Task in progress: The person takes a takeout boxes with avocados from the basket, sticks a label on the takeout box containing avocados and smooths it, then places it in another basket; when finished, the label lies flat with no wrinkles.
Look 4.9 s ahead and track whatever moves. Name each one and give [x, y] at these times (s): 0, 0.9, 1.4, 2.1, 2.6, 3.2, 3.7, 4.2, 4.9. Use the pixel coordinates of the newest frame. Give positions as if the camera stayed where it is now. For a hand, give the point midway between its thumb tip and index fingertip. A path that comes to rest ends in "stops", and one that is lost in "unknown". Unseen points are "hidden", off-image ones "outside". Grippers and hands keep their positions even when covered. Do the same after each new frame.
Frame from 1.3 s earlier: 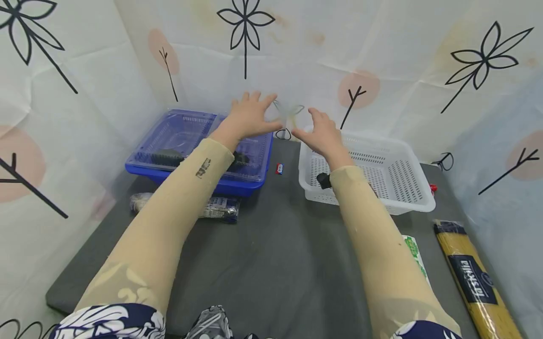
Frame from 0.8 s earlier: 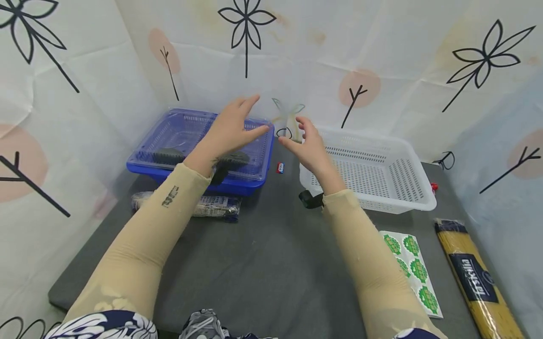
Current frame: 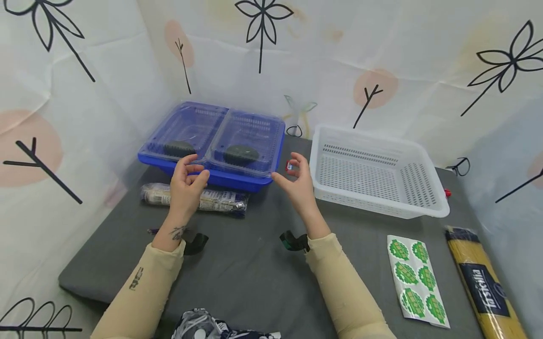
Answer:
clear takeout box with avocado: [246, 142] [246, 142] [246, 142] [246, 141] [247, 139] [246, 138] [246, 138] [246, 132] [260, 175]
left hand: [197, 162] [184, 168] stops
right hand: [276, 162] [259, 160] [256, 156] [254, 158] [255, 157] [255, 158] [256, 160] [257, 159] [280, 220]

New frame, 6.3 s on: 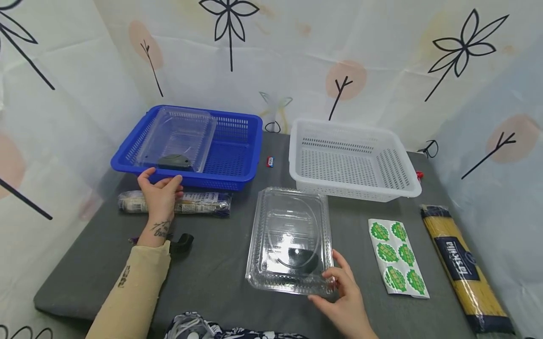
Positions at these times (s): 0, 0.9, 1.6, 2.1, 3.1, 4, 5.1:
sheet of green labels: [398, 257] [398, 257] [398, 257] [398, 257] [415, 240] [337, 202] [378, 219]
round green label sticker: [387, 252] [387, 252] [387, 252] [387, 252] [392, 236] [315, 214] [292, 214]
left hand: [161, 173] [254, 237] [254, 238] [253, 238] [250, 231] [311, 227] [277, 218]
right hand: [311, 288] [310, 277] [390, 297] [395, 287] [428, 258] [355, 226] [408, 233]

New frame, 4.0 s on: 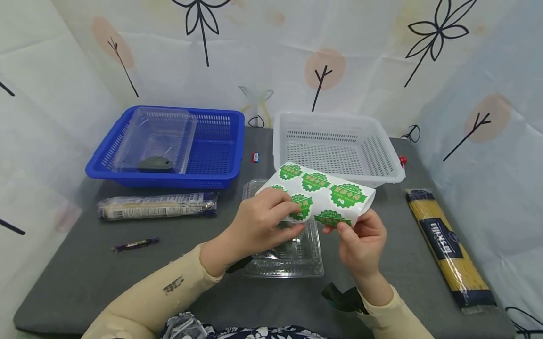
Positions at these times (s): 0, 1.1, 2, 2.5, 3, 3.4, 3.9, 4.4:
sheet of green labels: [316, 194] [362, 208] [369, 224] [368, 229] stops
round green label sticker: [300, 207] [276, 209] [264, 210] [269, 218] [272, 221] [277, 215] stops
left hand: [296, 221] [260, 214] [247, 216] [253, 221] [259, 226] [264, 224] [266, 227] [269, 229]
right hand: [339, 216] [392, 220] [402, 232] [333, 226] [279, 238] [285, 233] [285, 227] [281, 229]

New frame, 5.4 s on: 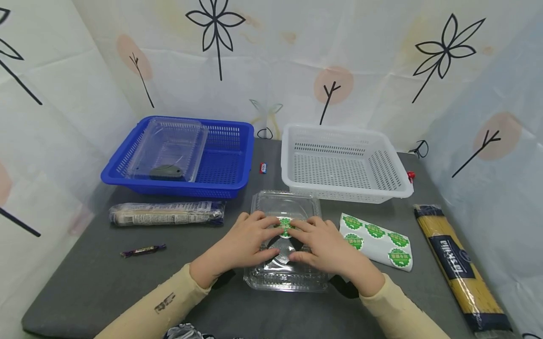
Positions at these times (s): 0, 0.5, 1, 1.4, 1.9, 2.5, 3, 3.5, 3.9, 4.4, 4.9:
clear takeout box with avocado: [286, 241] [286, 241] [286, 241] [286, 241] [287, 240] [288, 240] [285, 239] [296, 246] [323, 224] [350, 166] [359, 149]
round green label sticker: [285, 227] [286, 227] [286, 227] [286, 227] [286, 226] [287, 226] [283, 224] [298, 228] [324, 204] [348, 148] [359, 131]
left hand: [278, 242] [273, 243] [250, 231] [247, 236] [255, 239] [256, 242] [255, 240] [264, 239] [285, 212] [317, 156] [337, 135]
right hand: [283, 245] [293, 245] [379, 198] [409, 195] [401, 185] stops

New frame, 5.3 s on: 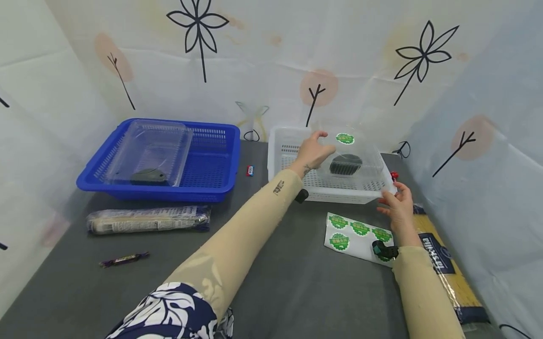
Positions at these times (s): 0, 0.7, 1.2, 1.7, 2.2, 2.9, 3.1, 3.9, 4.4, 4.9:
clear takeout box with avocado: [345, 154] [350, 162] [347, 166] stops
round green label sticker: [344, 138] [350, 150] [345, 154] stops
left hand: [328, 141] [332, 151] [329, 158] [339, 154] [294, 192] [140, 207] [111, 199] [102, 187] stops

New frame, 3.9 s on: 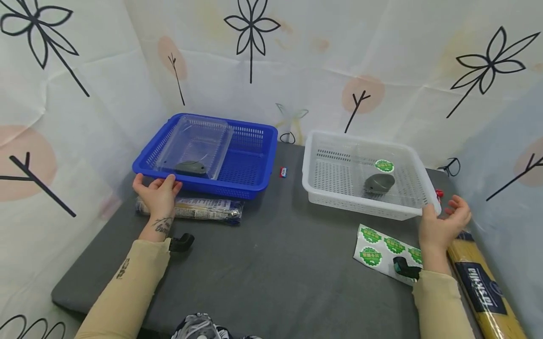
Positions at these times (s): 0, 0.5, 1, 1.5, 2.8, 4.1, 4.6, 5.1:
clear takeout box with avocado: [194, 147] [194, 147] [194, 147] [193, 147] [202, 146] [259, 201] [286, 246] [296, 253]

